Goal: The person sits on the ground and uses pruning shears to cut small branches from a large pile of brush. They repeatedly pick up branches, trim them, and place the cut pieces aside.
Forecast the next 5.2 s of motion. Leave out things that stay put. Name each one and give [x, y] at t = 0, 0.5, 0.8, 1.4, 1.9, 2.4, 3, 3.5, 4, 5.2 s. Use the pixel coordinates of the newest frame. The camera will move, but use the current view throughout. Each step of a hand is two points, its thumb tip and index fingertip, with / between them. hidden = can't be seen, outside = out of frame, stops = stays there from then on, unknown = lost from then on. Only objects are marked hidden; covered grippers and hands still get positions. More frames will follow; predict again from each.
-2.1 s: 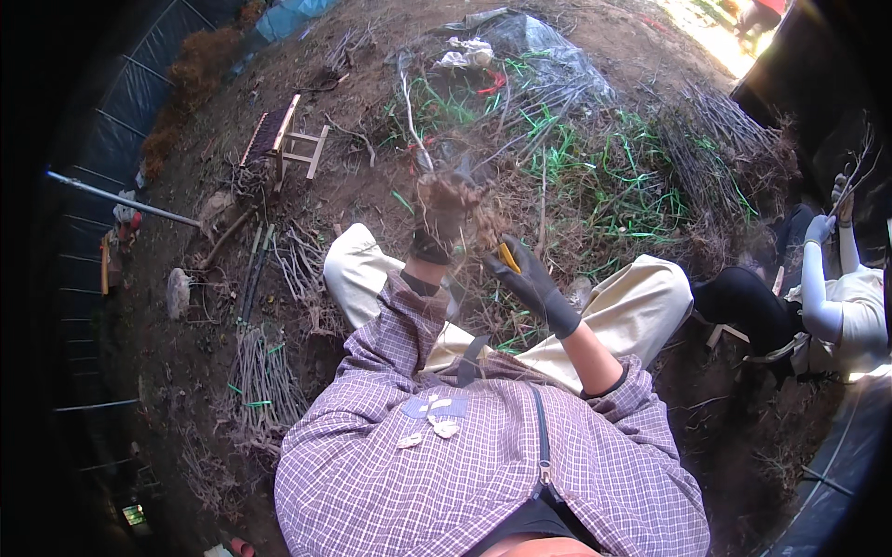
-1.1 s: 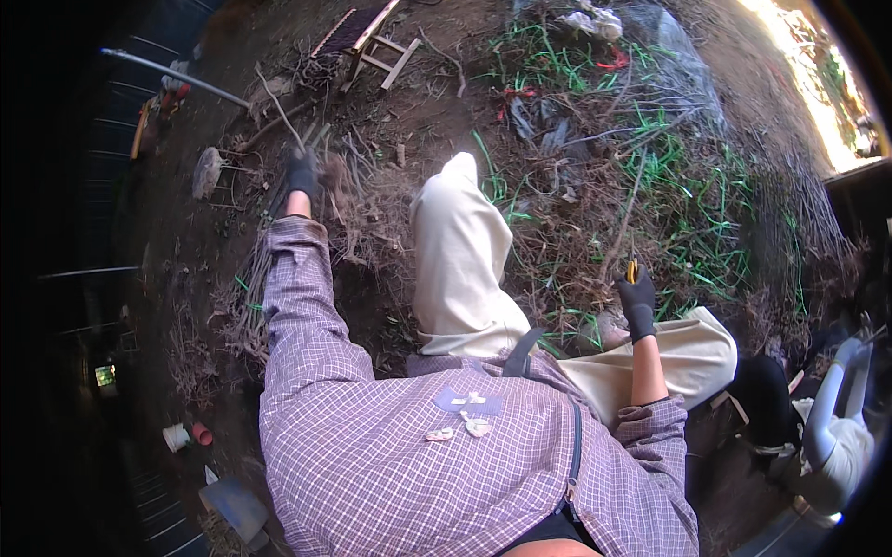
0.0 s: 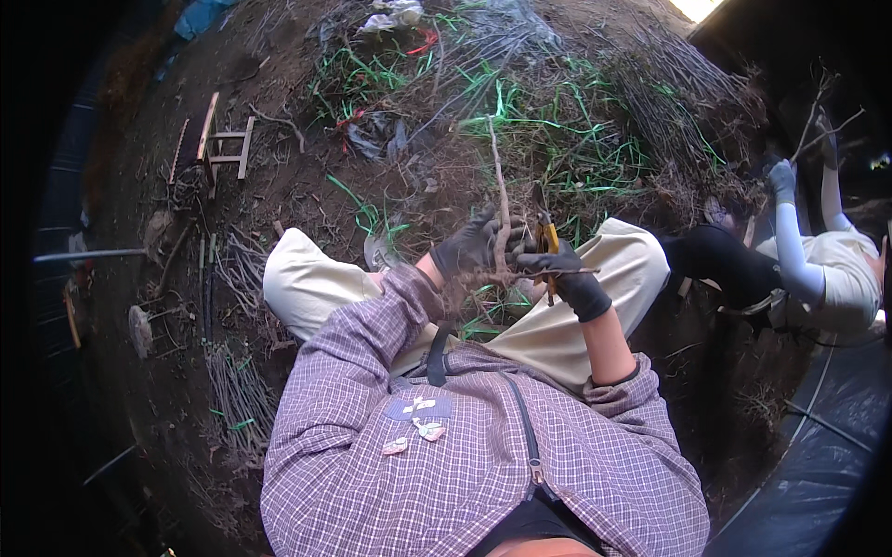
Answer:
yellow-handled pruning shears: [549, 240] [530, 259] [527, 244] [499, 254] [485, 227] [488, 224] [525, 212] [495, 212] [492, 222] [461, 238]
straight bare-root sapling: [503, 216] [427, 122] [413, 128] [212, 274] hidden hidden hidden hidden hidden hidden
thin gray sapling with bent root: [419, 125] [419, 125] [419, 125] [419, 125] [419, 125] [415, 130] [377, 126] [379, 144] [418, 160] [302, 182]
left hand: [503, 218]/[519, 226] [449, 134]/[446, 127] [419, 138]/[422, 135] [212, 260]/[217, 268] [343, 162]/[339, 159] [405, 154]/[411, 147] [385, 143]/[403, 139] [399, 146]/[398, 151] [439, 168]/[432, 167] [316, 173]/[314, 167]
right hand: [526, 253]/[516, 247] [510, 267]/[526, 243] [500, 253]/[511, 249] [487, 264]/[495, 266] [476, 236]/[485, 241] [476, 230]/[487, 230] [505, 225]/[508, 222] [481, 232]/[504, 193] [491, 233]/[500, 211] [454, 245]/[465, 221]

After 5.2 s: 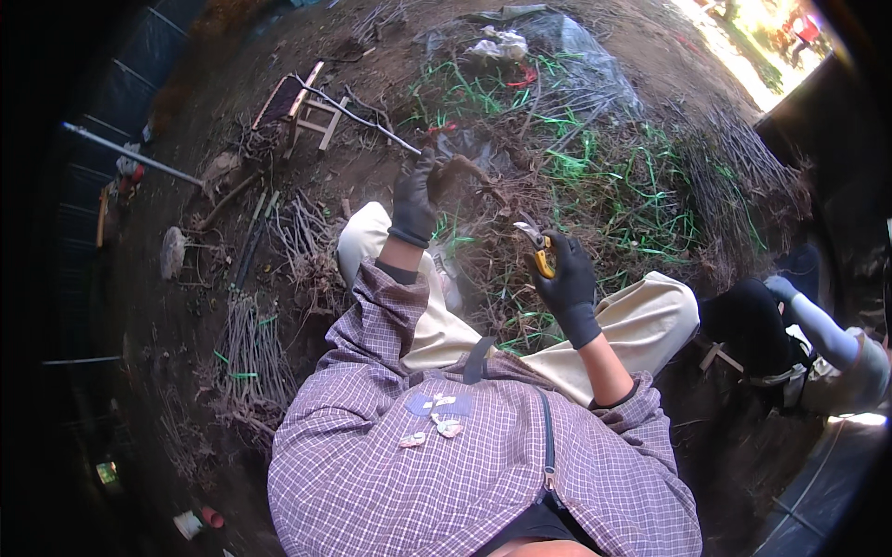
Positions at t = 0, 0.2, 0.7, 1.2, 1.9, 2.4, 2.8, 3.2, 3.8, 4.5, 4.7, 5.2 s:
yellow-handled pruning shears: [539, 251] [521, 246] [495, 253] [550, 265] [616, 228] [635, 234] [632, 236] [573, 246] [565, 206] [562, 210] [592, 209] [555, 201]
thin gray sapling with bent root: [421, 155] [388, 165] [329, 179] hidden hidden hidden hidden hidden hidden hidden hidden hidden
crooked sapling with long roots: hidden hidden hidden hidden [559, 151] [545, 149] [546, 136] [542, 111] [501, 130] [440, 121] [342, 102] [396, 143]
brown sapling with dense fibrous roots: hidden hidden hidden hidden hidden [575, 127] [594, 121] [608, 109] [561, 137] [550, 167] [576, 166] [617, 208]
green plastic tie ribbon: hidden hidden hidden hidden [570, 135] [574, 137] [592, 124] [613, 64] [490, 68] [501, 110] [538, 123] hidden
left hand: [428, 155]/[428, 149] [397, 164]/[400, 167] [338, 174]/[347, 180] [292, 254]/[286, 256] [540, 168]/[539, 162] [543, 167]/[537, 152] [548, 155]/[539, 141] [543, 134]/[532, 114] [530, 147]/[534, 150] [456, 115]/[464, 120] [349, 89]/[369, 90] [389, 128]/[414, 129]
right hand: [531, 255]/[547, 237] [517, 255]/[530, 226] [487, 253]/[499, 247] [540, 268]/[553, 261] [601, 225]/[603, 231] [620, 233]/[621, 235] [621, 232]/[620, 239] [551, 254]/[564, 234] [554, 212]/[573, 194] [562, 216]/[577, 207] [587, 216]/[601, 206] [529, 208]/[558, 185]

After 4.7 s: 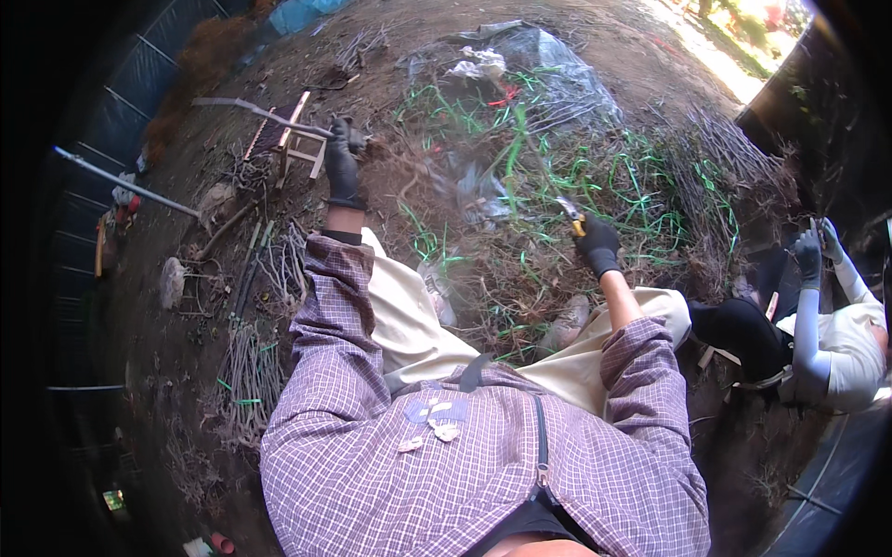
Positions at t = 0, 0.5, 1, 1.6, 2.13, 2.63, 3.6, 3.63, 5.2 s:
yellow-handled pruning shears: [576, 221] [535, 216] [545, 239] [560, 243] [554, 261] [571, 268] [570, 245] [557, 242] [607, 228]
crooked sapling with long roots: [329, 135] [379, 172] [404, 193] [436, 172] [449, 169] [478, 182] [441, 180] [448, 178] hidden
brown sapling with dense fibrous roots: [549, 181] [576, 216] [576, 216] [576, 216] [576, 216] [576, 216] hidden hidden [560, 204]
left hand: [334, 123]/[353, 123] [372, 158]/[395, 158] [407, 170]/[424, 195] [449, 160]/[466, 151] [462, 164]/[481, 163] [495, 181]/[504, 184] [473, 198]/[484, 200] [481, 207]/[493, 208] [303, 294]/[294, 289]
right hand: [571, 229]/[584, 218] [509, 225]/[537, 201] [531, 239]/[546, 228] [555, 249]/[570, 234] [550, 262]/[537, 263] [560, 268]/[572, 253] [545, 261]/[553, 256] [537, 256]/[546, 250] [600, 235]/[609, 228]

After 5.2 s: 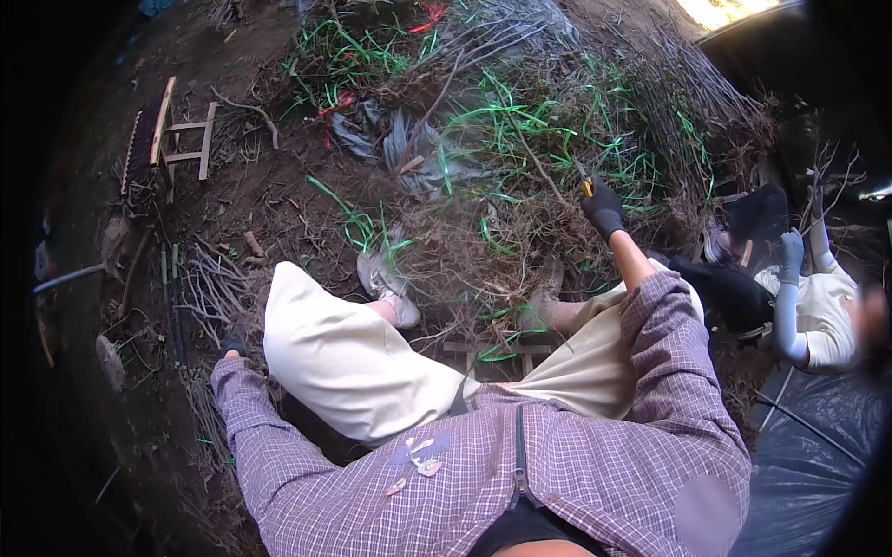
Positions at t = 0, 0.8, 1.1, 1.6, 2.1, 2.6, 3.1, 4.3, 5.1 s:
yellow-handled pruning shears: [585, 184] [613, 191] [595, 217] [566, 266] [545, 289] [563, 272] [526, 292] [515, 280] [577, 287]
brown sapling with dense fibrous roots: [553, 187] [621, 156] [497, 169] [281, 178] [315, 177] [332, 105] [344, 203] [254, 181] [327, 221]
left hand: [236, 327]/[225, 323] [548, 166]/[559, 149] [444, 127]/[481, 140] [229, 153]/[268, 158] [292, 134]/[316, 149] [314, 80]/[352, 90] [306, 165]/[339, 172] [235, 134]/[266, 156] [307, 159]/[333, 186]
right hand: [579, 192]/[587, 182] [605, 198]/[613, 173] [589, 230]/[599, 206] [546, 282]/[551, 239] [535, 312]/[523, 274] [541, 285]/[549, 269] [538, 251]/[505, 267] [510, 304]/[508, 286] [559, 291]/[561, 273]

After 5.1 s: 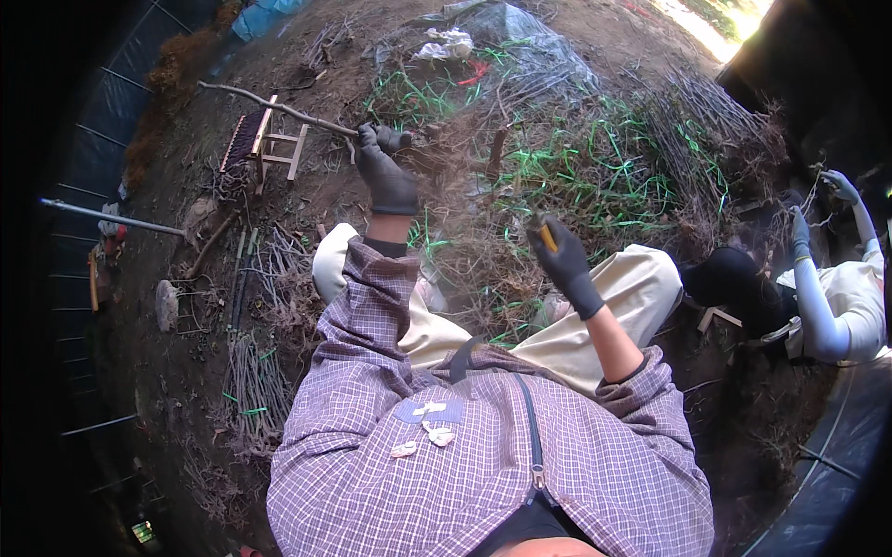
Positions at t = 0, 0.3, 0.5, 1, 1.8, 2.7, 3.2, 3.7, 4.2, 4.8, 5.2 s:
yellow-handled pruning shears: [545, 235] [535, 215] [551, 215] [535, 249] [569, 243] [552, 229] [470, 171] [612, 150] [564, 220] [545, 219] [565, 219]
brown sapling with dense fibrous roots: [365, 136] [388, 136] [386, 131] [430, 139] [408, 93] [258, 163] [359, 155] [204, 208] hidden hidden hidden
left hand: [364, 124]/[375, 139] [387, 124]/[396, 144] [386, 118]/[394, 132] [434, 125]/[440, 136] [421, 84]/[428, 96] [245, 162]/[266, 179] [354, 153]/[378, 185] [201, 207]/[230, 208] [261, 282]/[259, 289] [481, 131]/[480, 113] [481, 124]/[477, 104]
right hand: [525, 232]/[533, 227] [522, 218]/[532, 219] [537, 216]/[549, 208] [530, 251]/[536, 240] [550, 257]/[553, 266] [553, 241]/[568, 235] [450, 188]/[467, 182] [590, 161]/[593, 162] [556, 231]/[566, 217] [532, 222]/[541, 218] [547, 217]/[557, 210]

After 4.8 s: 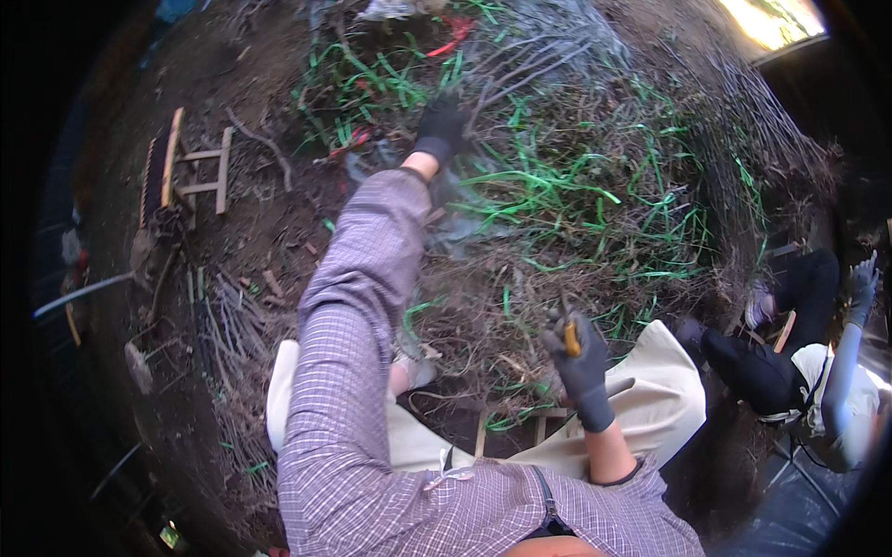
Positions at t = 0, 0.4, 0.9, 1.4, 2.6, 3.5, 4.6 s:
yellow-handled pruning shears: [569, 331] [600, 356] [632, 362] [577, 331] [566, 413] [533, 436] [491, 457]
curved sapling with thick forked roots: [467, 97] [458, 96] [433, 101] [457, 248] [417, 343] [366, 411] [397, 459]
slender bare-root sapling: hidden [474, 98] [464, 85] [572, 281] [548, 412] stops
left hand: [464, 133]/[462, 105] [461, 110]/[454, 80] [458, 107]/[440, 73] [471, 226]/[471, 232] [416, 336]/[423, 326] [343, 412]/[363, 423] [391, 479]/[355, 432]
right hand: [549, 335]/[562, 327] [576, 353]/[589, 333] [608, 364]/[618, 359] [553, 353]/[567, 337] [548, 433]/[571, 399] [513, 458]/[522, 415] [472, 472]/[478, 452]

